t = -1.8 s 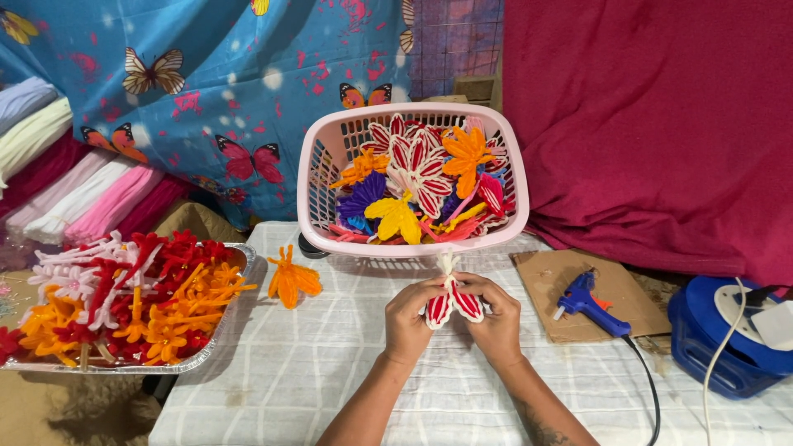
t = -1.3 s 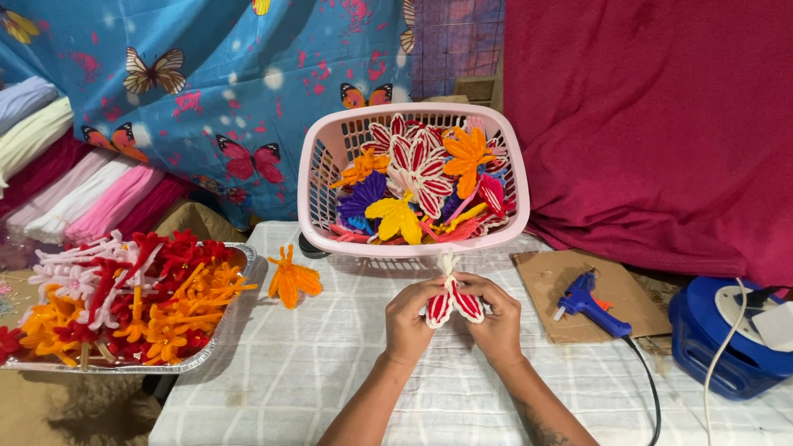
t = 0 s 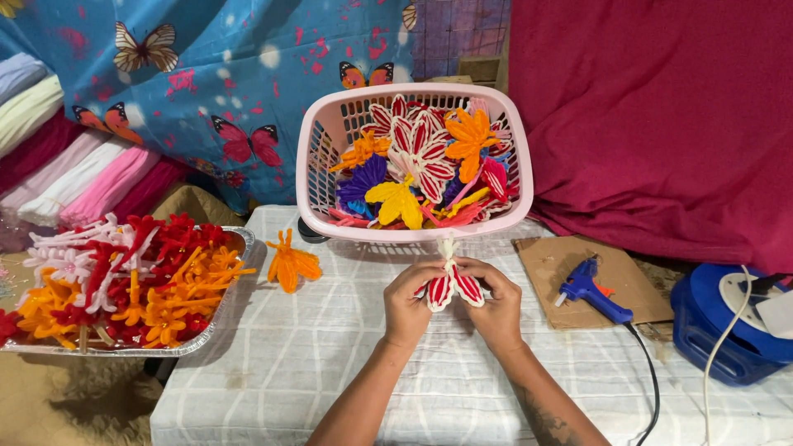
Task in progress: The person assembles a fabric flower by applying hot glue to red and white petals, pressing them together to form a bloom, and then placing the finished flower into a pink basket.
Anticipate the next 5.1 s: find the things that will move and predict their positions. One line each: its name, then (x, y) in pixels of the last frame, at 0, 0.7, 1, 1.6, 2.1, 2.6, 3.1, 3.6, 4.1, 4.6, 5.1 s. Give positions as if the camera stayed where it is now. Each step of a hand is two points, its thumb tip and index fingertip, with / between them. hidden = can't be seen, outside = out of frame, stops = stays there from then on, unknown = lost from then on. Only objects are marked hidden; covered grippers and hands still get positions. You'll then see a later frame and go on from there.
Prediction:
red and white fabric flower: (451, 284) (451, 287) (459, 280) (472, 298) (454, 269) (458, 270) (459, 269) stops
left hand: (451, 276)/(448, 275) (452, 280)/(448, 279) (462, 293)/(452, 270) (461, 304)/(458, 278) (442, 278)/(442, 266) (446, 283)/(450, 267) stops
right hand: (452, 281)/(456, 276) (452, 283)/(455, 280) (464, 279)/(465, 271) (460, 295)/(465, 281) (496, 252)/(480, 245) (474, 261)/(464, 271) (468, 266)/(465, 279) (445, 294)/(450, 274) (446, 292)/(451, 276) (448, 285)/(450, 275) (449, 281)/(450, 280)

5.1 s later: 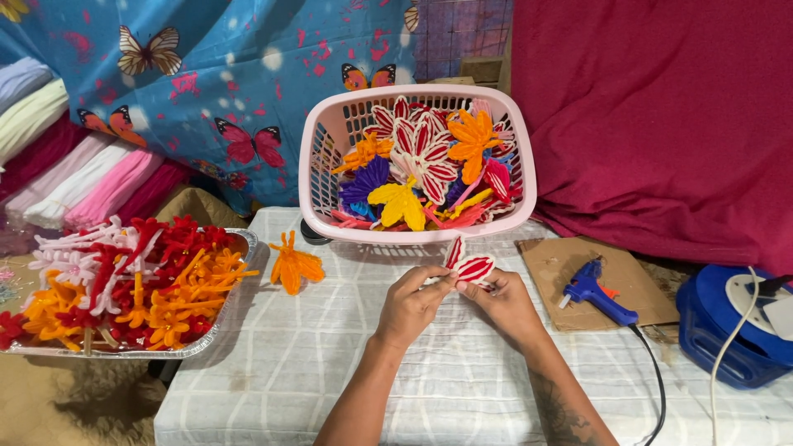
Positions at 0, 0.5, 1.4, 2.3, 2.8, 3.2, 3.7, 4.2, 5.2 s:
red and white fabric flower: (466, 266) (465, 265) (461, 266) (458, 267) (454, 263) (454, 263) (457, 265) (467, 269) (468, 298)
left hand: (451, 284)/(459, 279) (450, 284)/(459, 278) (447, 281)/(456, 276) (445, 280)/(446, 267) (443, 278)/(444, 264) (442, 277)/(444, 264) (446, 278)/(449, 267) (453, 285)/(461, 281) (454, 295)/(458, 278)
right hand: (451, 282)/(452, 280) (451, 284)/(454, 277) (461, 276)/(452, 279) (495, 255)/(502, 250) (496, 257)/(500, 249) (514, 247)/(506, 255) (491, 261)/(484, 252) (453, 282)/(454, 275) (449, 310)/(455, 263)

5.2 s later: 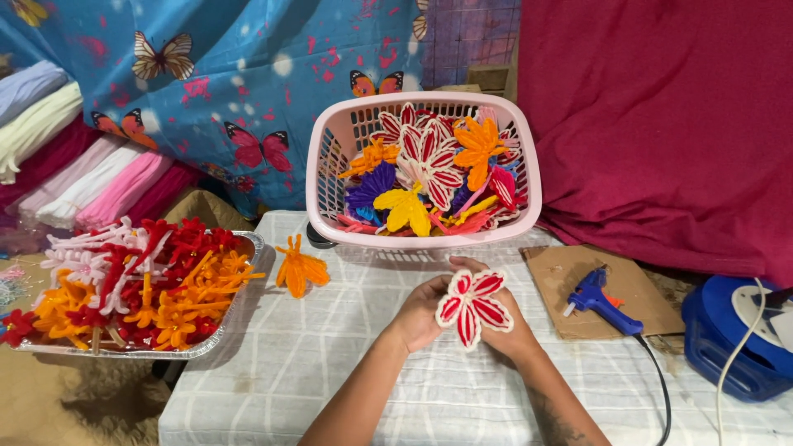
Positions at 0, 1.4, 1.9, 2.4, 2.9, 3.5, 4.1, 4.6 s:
red and white fabric flower: (472, 304) (417, 336) (285, 296) (288, 291) (276, 315) (271, 307) stops
red and white fabric flower: (424, 155) (424, 155) (424, 155) (424, 155) (424, 155) (424, 155) (424, 134) (403, 176)
pale pink fabric flower: (408, 173) (408, 173) (408, 173) (408, 173) (408, 173) (408, 173) (414, 156) (396, 199)
left hand: (458, 300)/(462, 284) (399, 326)/(400, 323) (271, 293)/(272, 274) (272, 292)/(271, 272) (269, 293)/(265, 289) (413, 159)/(389, 153) (397, 124)/(396, 132) (385, 177)/(387, 150)
right hand: (453, 315)/(459, 269) (455, 326)/(449, 286) (446, 332)/(442, 310) (448, 332)/(442, 312) stops

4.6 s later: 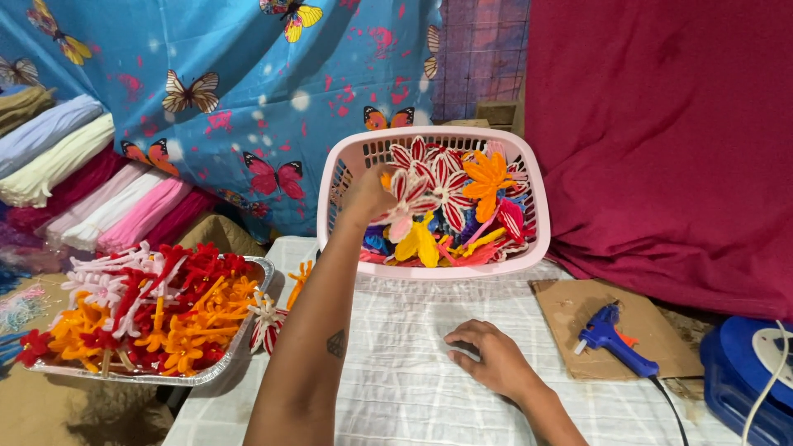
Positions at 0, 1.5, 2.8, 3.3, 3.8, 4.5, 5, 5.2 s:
red and white fabric flower: (405, 201) (416, 241) (449, 320) (449, 316) (457, 320) (430, 379) stops
pale pink fabric flower: (399, 223) (456, 238) (441, 240) stops
blue hot glue gun: (610, 337) (610, 337) (609, 336) (613, 306) (547, 309) (545, 324) stops
left hand: (389, 202)/(392, 176) (419, 244)/(415, 231) (448, 322)/(442, 308) (443, 308)/(431, 296) (454, 320)/(447, 306) (454, 317)/(454, 292) (487, 310)/(491, 307) (488, 309)/(490, 306)
right hand: (450, 355)/(445, 341) (458, 224)/(456, 213) (618, 364)/(630, 339) (602, 321)/(622, 323) (544, 318)/(524, 322) (532, 334)/(523, 332) stops

